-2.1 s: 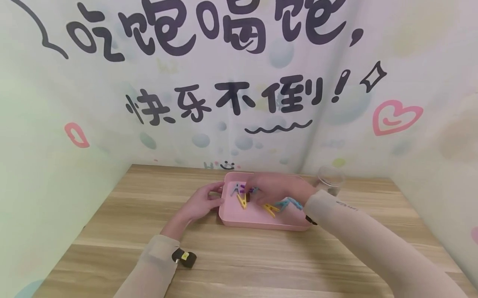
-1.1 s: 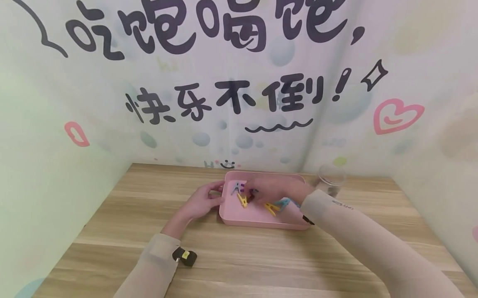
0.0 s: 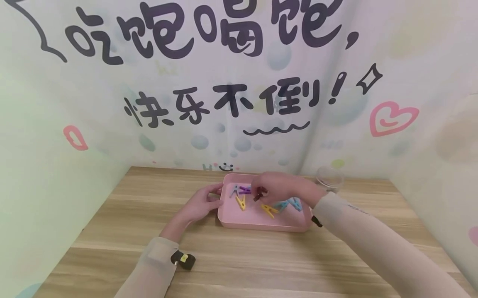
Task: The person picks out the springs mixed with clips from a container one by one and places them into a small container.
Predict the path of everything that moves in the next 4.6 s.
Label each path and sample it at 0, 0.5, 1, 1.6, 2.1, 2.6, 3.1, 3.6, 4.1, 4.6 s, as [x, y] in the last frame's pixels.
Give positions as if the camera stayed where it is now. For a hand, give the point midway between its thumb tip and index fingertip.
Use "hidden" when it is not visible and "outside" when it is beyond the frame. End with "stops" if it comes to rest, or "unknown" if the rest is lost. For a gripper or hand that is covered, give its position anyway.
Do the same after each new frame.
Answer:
dark brown spring: [257, 197] [267, 193] [280, 186] [297, 178] [312, 174] [327, 172] [330, 173] hidden hidden hidden
right hand: [256, 200] [267, 195] [281, 188] [297, 181] [312, 176] [327, 174] [330, 175] [325, 168] [311, 169] [293, 177]

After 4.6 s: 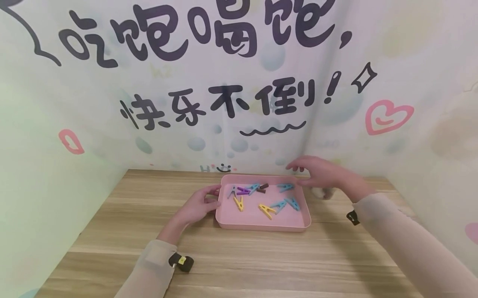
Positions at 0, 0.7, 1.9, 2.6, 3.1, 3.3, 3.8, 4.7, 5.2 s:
dark brown spring: [262, 191] [262, 191] [262, 191] [262, 191] [263, 195] [264, 195] [269, 191] [290, 178] [308, 172]
right hand: [290, 176] [269, 184] [258, 191] [259, 194] [262, 197] [261, 198] [266, 195] [288, 182] [307, 175]

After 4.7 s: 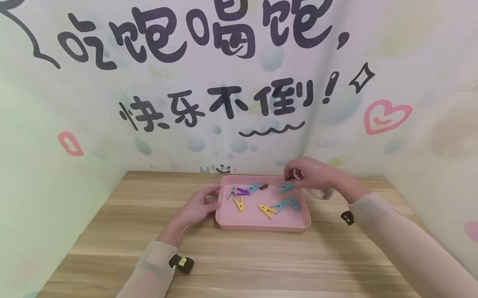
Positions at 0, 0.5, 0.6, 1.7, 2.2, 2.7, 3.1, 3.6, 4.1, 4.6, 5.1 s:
dark brown spring: [289, 178] [307, 172] [310, 172] [327, 172] hidden hidden hidden hidden hidden hidden hidden
right hand: [287, 182] [306, 175] [308, 174] [326, 174] [318, 169] [298, 174] [280, 180] [269, 187] [264, 189] [264, 194] [265, 199]

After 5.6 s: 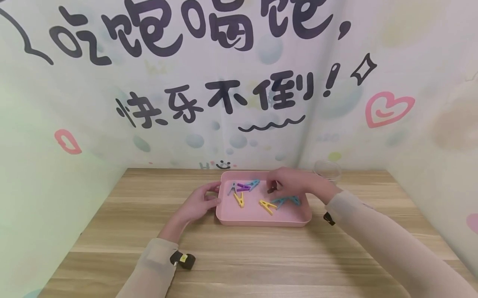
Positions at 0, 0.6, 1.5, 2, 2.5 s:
dark brown spring: [272, 190] [287, 181] [316, 169] [326, 167] hidden
right hand: [269, 195] [285, 185] [315, 171] [327, 169] [325, 169]

